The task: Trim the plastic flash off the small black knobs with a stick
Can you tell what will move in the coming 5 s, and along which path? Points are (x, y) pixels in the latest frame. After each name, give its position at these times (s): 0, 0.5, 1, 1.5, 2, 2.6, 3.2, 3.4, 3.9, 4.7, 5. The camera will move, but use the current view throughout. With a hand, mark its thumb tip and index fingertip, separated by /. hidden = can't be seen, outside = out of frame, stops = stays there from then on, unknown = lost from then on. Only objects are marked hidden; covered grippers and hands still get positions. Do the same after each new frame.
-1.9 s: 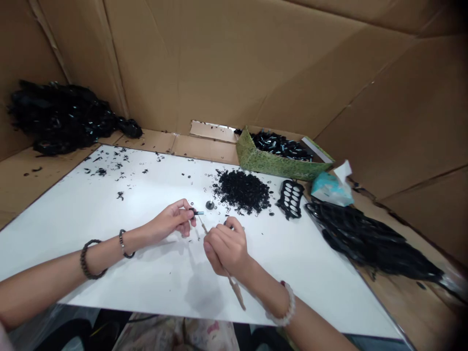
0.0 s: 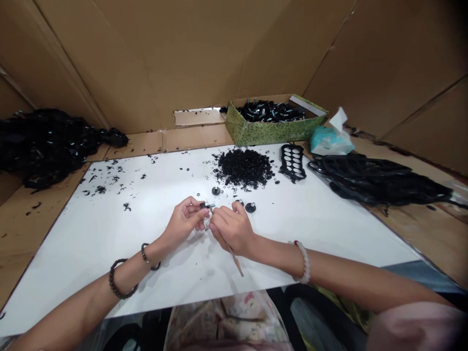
wooden trimming stick with blade tip: (227, 245) (235, 194) (228, 215) (233, 210) (238, 204) (278, 166) (236, 205) (233, 209) (230, 209) (229, 211) (234, 205)
small black knob with metal stem: (205, 206) (205, 208) (207, 213) (210, 219) (206, 209) (206, 209) (210, 214) (208, 215) (209, 214) (208, 215) (210, 211)
left hand: (211, 209)/(199, 210) (210, 212)/(202, 210) (214, 219)/(204, 213) (212, 223)/(209, 220) (213, 215)/(198, 213) (213, 213)/(200, 210) (207, 207)/(203, 218) (207, 207)/(204, 219) (208, 204)/(203, 217) (209, 207)/(202, 216) (211, 215)/(205, 214)
right hand: (212, 222)/(214, 227) (229, 192)/(221, 191) (216, 213)/(216, 213) (216, 212)/(216, 214) (224, 196)/(225, 199) (262, 156)/(269, 164) (221, 206)/(217, 206) (218, 212)/(213, 210) (216, 214)/(211, 210) (218, 213)/(215, 215) (218, 205)/(225, 206)

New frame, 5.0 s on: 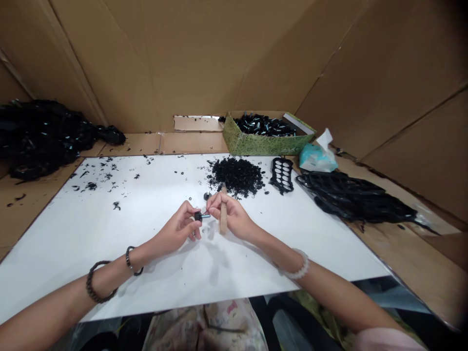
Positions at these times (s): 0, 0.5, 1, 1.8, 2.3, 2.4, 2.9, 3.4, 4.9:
wooden trimming stick with blade tip: (223, 212) (235, 198) (220, 211) (228, 206) (228, 209) (224, 210) (220, 216) (217, 222) (221, 220)
small black knob with metal stem: (200, 215) (193, 211) (198, 216) (198, 215) (201, 222) (200, 223) (201, 221) (202, 229) (204, 232)
left hand: (201, 220)/(195, 218) (199, 209)/(192, 214) (200, 211)/(192, 219) (198, 219)/(195, 216) (204, 224)/(199, 223) (204, 223)/(198, 223) (204, 220)/(197, 224) (204, 232)/(203, 231) (200, 233)/(208, 231)
right hand: (208, 210)/(215, 212) (221, 194)/(226, 197) (208, 212)/(203, 213) (211, 205)/(216, 208) (211, 207)/(218, 210) (208, 211)/(214, 212) (206, 221)/(204, 218) (205, 223)/(210, 223) (206, 222)/(212, 227)

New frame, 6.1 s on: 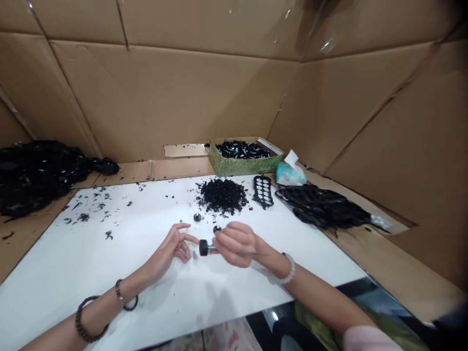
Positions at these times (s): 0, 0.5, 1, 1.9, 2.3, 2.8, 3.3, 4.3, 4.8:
wooden trimming stick with blade tip: (247, 254) (222, 210) (206, 214) (204, 227) (204, 228) stops
small black knob with metal stem: (205, 248) (210, 208) hidden hidden hidden hidden hidden hidden hidden
small black knob with metal stem: (197, 216) (197, 216) (197, 218) (187, 232) (184, 232) (183, 236) (182, 235) (183, 235) (187, 235)
left hand: (180, 229)/(190, 229) (191, 240)/(181, 252) (186, 233)/(183, 230) (187, 233)/(184, 234) (187, 234)/(181, 231) (189, 239)/(176, 238) (189, 239)/(174, 240) (189, 240)/(175, 239) (189, 240)/(178, 239)
right hand: (211, 230)/(212, 225) (214, 209)/(214, 207) (202, 215)/(200, 215) (188, 230)/(192, 231) (188, 231)/(191, 230) (187, 234)/(191, 233) (187, 233)/(191, 234) (190, 233)/(194, 234) (190, 232)/(195, 235)

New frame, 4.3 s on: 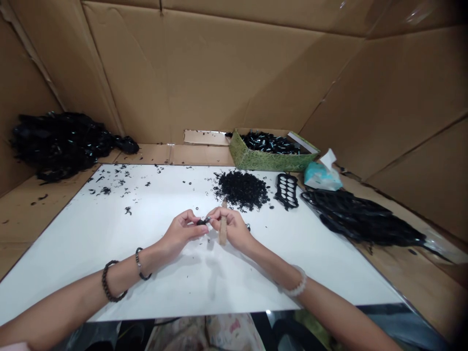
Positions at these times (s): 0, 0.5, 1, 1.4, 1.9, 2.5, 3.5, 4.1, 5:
wooden trimming stick with blade tip: (223, 222) (224, 221) (225, 222) (227, 221) (252, 198) (245, 248) (247, 254) (243, 224) (241, 217)
small black knob with metal stem: (202, 222) (206, 223) (207, 224) (205, 224) (203, 222) (204, 221) (204, 223) (209, 230) (206, 225)
left hand: (208, 228)/(193, 224) (208, 228)/(196, 225) (206, 220)/(198, 226) (204, 216)/(204, 226) (200, 213)/(201, 224) (202, 215)/(197, 223) (203, 215)/(197, 225) (209, 226)/(201, 230) (205, 217)/(199, 226)
right hand: (208, 221)/(212, 223) (209, 220)/(214, 224) (211, 220)/(214, 223) (212, 218)/(215, 222) (244, 187)/(245, 195) (232, 239)/(223, 237) (233, 245)/(224, 242) (224, 213)/(215, 206) (223, 216)/(228, 221)

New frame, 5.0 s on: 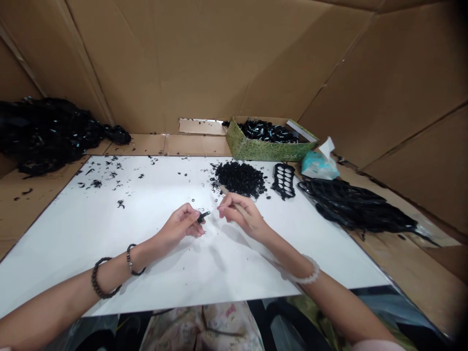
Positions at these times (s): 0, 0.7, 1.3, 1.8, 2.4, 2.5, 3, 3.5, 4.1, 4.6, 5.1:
wooden trimming stick with blade tip: (238, 209) (224, 214) (224, 219) (218, 219) (218, 214) (221, 214) (229, 207) (234, 210) (233, 212) (286, 181) (233, 200)
small black knob with metal stem: (203, 217) (196, 212) (199, 216) (197, 219) (199, 219) (205, 221) (203, 210) (206, 215) (204, 219) (195, 209) (195, 209)
left hand: (201, 210)/(195, 218) (196, 203)/(196, 214) (199, 206)/(196, 218) (198, 208)/(196, 220) (202, 210)/(196, 220) (206, 216)/(199, 218) (202, 211)/(202, 207) (203, 214)/(204, 213) (205, 219)/(198, 218) (196, 207)/(195, 207) (194, 204)/(197, 210)
right hand: (220, 207)/(225, 213) (214, 214)/(205, 205) (212, 215)/(208, 215) (207, 218)/(209, 217) (210, 213)/(213, 217) (211, 211)/(212, 214) (221, 201)/(218, 205) (221, 204)/(216, 209) (219, 202)/(221, 213) (269, 169)/(263, 172) (222, 203)/(218, 193)

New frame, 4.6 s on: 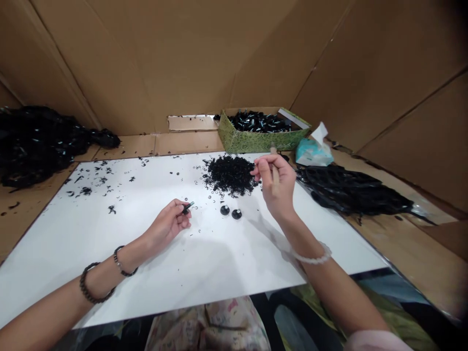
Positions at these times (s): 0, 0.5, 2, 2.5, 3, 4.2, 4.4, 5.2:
wooden trimming stick with blade tip: (275, 172) (223, 196) (219, 236) (218, 235) (219, 236) (220, 204) (225, 200) (219, 206)
small black knob with metal stem: (186, 209) (187, 208) (188, 205) (188, 206) (186, 206) (193, 213) stops
left hand: (187, 206)/(186, 207) (185, 203)/(188, 209) (187, 209)/(183, 205) (189, 209)/(184, 208) (188, 209)/(184, 208) (194, 216)/(190, 219) (192, 214)/(189, 218) (193, 215)/(191, 214)
right hand: (256, 161)/(252, 164) (212, 200)/(208, 190) (210, 228)/(208, 228) (209, 226)/(207, 226) (209, 227)/(207, 228) (212, 201)/(209, 202) (216, 200)/(204, 197) (203, 216)/(202, 215)

